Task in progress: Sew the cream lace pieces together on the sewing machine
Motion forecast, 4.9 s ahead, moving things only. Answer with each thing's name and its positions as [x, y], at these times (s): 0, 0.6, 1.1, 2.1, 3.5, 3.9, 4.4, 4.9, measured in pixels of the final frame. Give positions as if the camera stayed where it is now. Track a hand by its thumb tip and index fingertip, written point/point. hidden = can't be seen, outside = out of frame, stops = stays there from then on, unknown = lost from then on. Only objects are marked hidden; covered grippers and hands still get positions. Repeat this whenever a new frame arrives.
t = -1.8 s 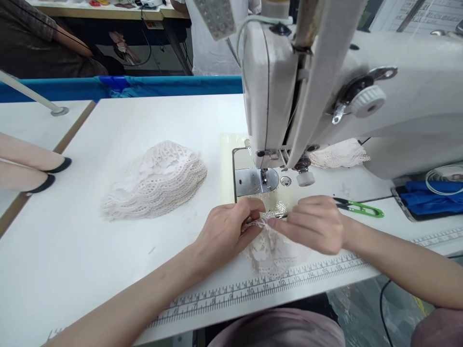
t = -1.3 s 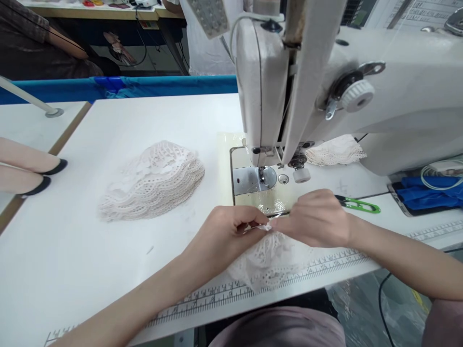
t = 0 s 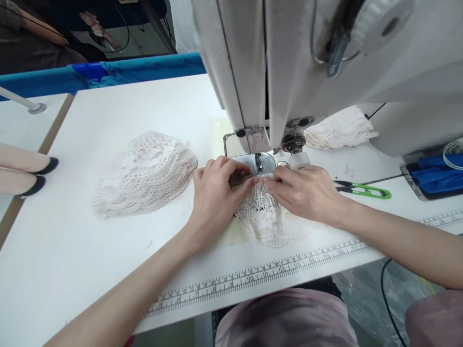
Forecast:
cream lace piece: [265, 212] [264, 210] [264, 211] [272, 204] [271, 199] [270, 197] [264, 189] [266, 179]
left hand: [253, 175]/[249, 174] [255, 173]/[253, 178] [252, 166]/[250, 171] [270, 207]/[267, 182] [267, 201]/[264, 179] [266, 196]/[263, 176] [267, 228]/[260, 212] [260, 193]/[261, 178]
right hand: [274, 183]/[271, 183] [279, 182]/[273, 185] [280, 182]/[273, 185] [273, 179]/[273, 172] [274, 179]/[271, 166] [273, 177]/[269, 162] [285, 212]/[282, 206] [281, 192]/[271, 188]

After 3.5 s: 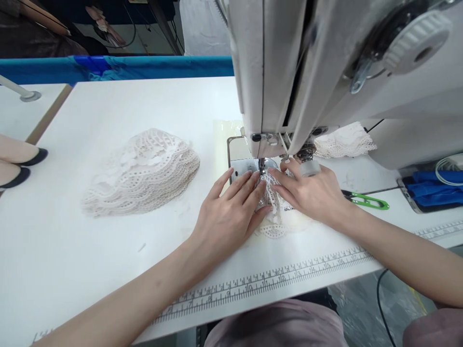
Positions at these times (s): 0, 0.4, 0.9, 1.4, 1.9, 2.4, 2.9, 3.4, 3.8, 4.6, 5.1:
cream lace piece: [273, 204] [272, 202] [268, 194] [270, 184] [269, 179] [265, 187] [265, 180] [263, 179] [264, 173] stops
left hand: [269, 206]/[267, 184] [269, 201]/[266, 181] [269, 234]/[262, 217] [264, 198]/[264, 183] [269, 194]/[247, 217] [260, 214]/[274, 200] [258, 202]/[271, 189] [256, 192]/[268, 180] [260, 181]/[261, 193] [259, 199]/[270, 189] [260, 202]/[270, 186]
right hand: [277, 184]/[273, 172] [276, 182]/[273, 168] [288, 219]/[285, 212] [284, 198]/[274, 193] [280, 188]/[273, 189] [284, 196]/[278, 203] [280, 187]/[275, 192] [278, 181]/[272, 184] [274, 177]/[272, 180] [277, 185]/[272, 190] [275, 189]/[270, 183]

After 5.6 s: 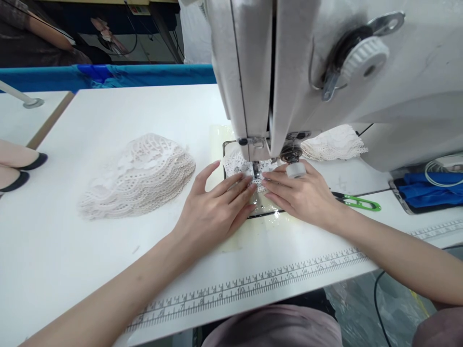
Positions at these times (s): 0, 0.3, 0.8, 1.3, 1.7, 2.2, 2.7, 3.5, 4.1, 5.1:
cream lace piece: [255, 169] [252, 164] [243, 160] [243, 157] [251, 191] [265, 203] [264, 203] [261, 193] [260, 191] [257, 185]
left hand: [252, 203]/[261, 188] [252, 200]/[260, 185] [255, 199]/[260, 181] [252, 195]/[255, 176] [245, 192]/[244, 187] [258, 208]/[260, 188] [260, 211]/[264, 186] [257, 216]/[262, 200] [251, 211]/[266, 195] [250, 202]/[260, 187]
right hand: [268, 190]/[265, 184] [268, 188]/[263, 182] [268, 185]/[267, 181] [269, 183]/[269, 181] [283, 179]/[268, 179] [277, 187]/[265, 184] [276, 186]/[269, 184] [274, 195]/[268, 192] [276, 195]/[267, 201] [273, 191]/[262, 193]

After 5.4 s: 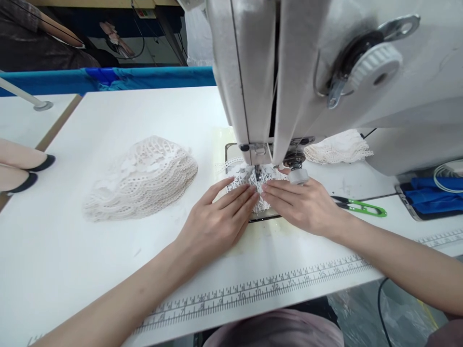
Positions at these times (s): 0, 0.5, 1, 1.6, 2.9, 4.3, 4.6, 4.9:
cream lace piece: [258, 186] [255, 178] [251, 170] [240, 159] [275, 250] [291, 256] [288, 242] [288, 242]
left hand: [251, 210]/[262, 198] [261, 219]/[264, 198] [259, 210]/[262, 188] [253, 197]/[252, 172] [249, 217]/[253, 223] [259, 219]/[258, 225] [258, 218]/[267, 215] [259, 224]/[269, 215]
right hand: [274, 197]/[263, 197] [276, 199]/[265, 196] [282, 189]/[265, 187] [285, 185]/[275, 186] [273, 208]/[264, 203] [272, 209]/[270, 214] [268, 195]/[266, 198] [267, 203]/[265, 189]

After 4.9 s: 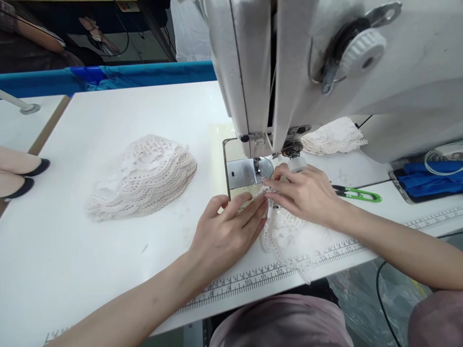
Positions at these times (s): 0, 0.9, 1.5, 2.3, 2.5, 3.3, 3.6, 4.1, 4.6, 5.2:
cream lace piece: [289, 229] [291, 233] [285, 224] [288, 228] [288, 228] [289, 214] [284, 216] [272, 203] [273, 197] [275, 196]
left hand: [260, 214]/[269, 205] [260, 212]/[271, 204] [260, 213]/[272, 203] [259, 210]/[264, 205] [258, 209]/[264, 203] [260, 211]/[265, 202] [260, 210]/[266, 200] [256, 202]/[264, 192] [256, 201]/[264, 186] [264, 201]/[265, 182]
right hand: [267, 194]/[264, 182] [272, 193]/[267, 190] [263, 176]/[266, 178] [261, 182]/[260, 185] [272, 176]/[262, 179] [275, 155]/[283, 160] [299, 152]/[305, 158] [268, 191]/[266, 176] [270, 183]/[267, 169] [271, 180]/[270, 174]

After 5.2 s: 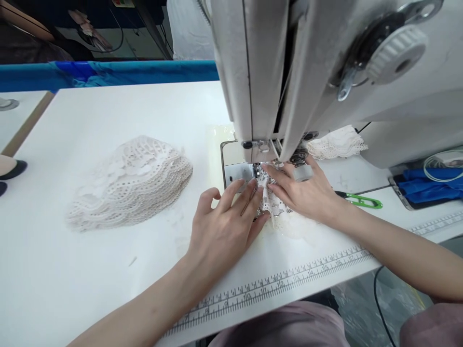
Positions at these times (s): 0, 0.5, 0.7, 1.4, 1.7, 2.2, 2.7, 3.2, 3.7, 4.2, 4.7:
cream lace piece: [276, 202] [277, 202] [275, 198] [269, 181] [270, 177] [268, 180] [269, 178] [270, 176] [269, 172] stops
left hand: [265, 209]/[266, 188] [264, 209]/[264, 190] [265, 209]/[264, 189] [261, 196]/[265, 189] [259, 187]/[262, 192] [261, 210]/[265, 197] [260, 205]/[265, 192] [258, 204]/[265, 194] [257, 202]/[264, 192] [255, 200]/[263, 191] [255, 195]/[260, 185]
right hand: [271, 186]/[270, 178] [273, 185]/[270, 173] [273, 184]/[272, 177] [277, 193]/[273, 192] [274, 191]/[270, 188] [276, 199]/[270, 204] [275, 191]/[267, 194] [270, 203]/[263, 198] [269, 201]/[263, 190] [270, 202]/[263, 190] [268, 199]/[262, 185]

